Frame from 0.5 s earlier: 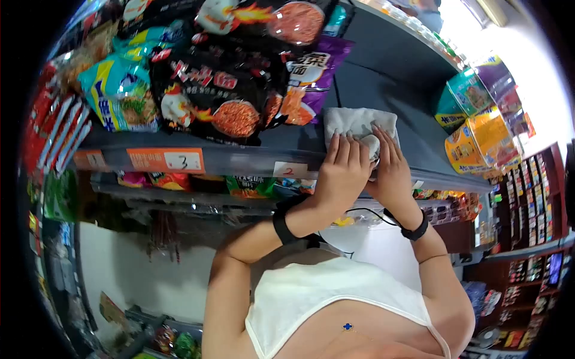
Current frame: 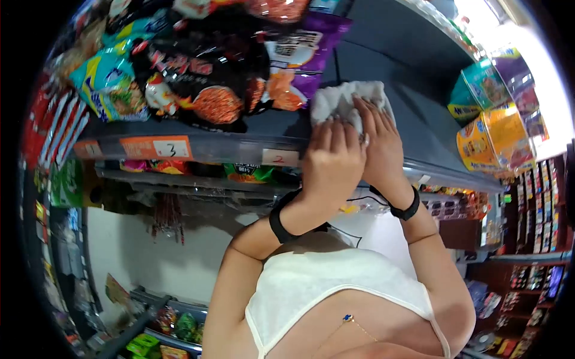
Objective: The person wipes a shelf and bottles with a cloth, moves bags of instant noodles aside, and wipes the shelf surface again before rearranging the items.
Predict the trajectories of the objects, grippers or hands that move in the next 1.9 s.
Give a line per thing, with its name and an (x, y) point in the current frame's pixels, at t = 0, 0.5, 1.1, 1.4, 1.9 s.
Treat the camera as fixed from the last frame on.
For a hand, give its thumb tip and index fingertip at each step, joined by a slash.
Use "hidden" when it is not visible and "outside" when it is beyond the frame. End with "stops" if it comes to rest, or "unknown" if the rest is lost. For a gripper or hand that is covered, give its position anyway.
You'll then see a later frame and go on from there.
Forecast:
light gray cloth: (349, 108) (379, 118) (461, 151) (464, 187) hidden
left hand: (356, 145)/(348, 128) (383, 151)/(375, 126) (457, 177)/(459, 154) (480, 200)/(479, 169) (442, 142)/(450, 125)
right hand: (352, 140)/(359, 101) (384, 160)/(394, 126) (457, 177)/(468, 164) (473, 190)/(471, 180) (540, 171)/(548, 171)

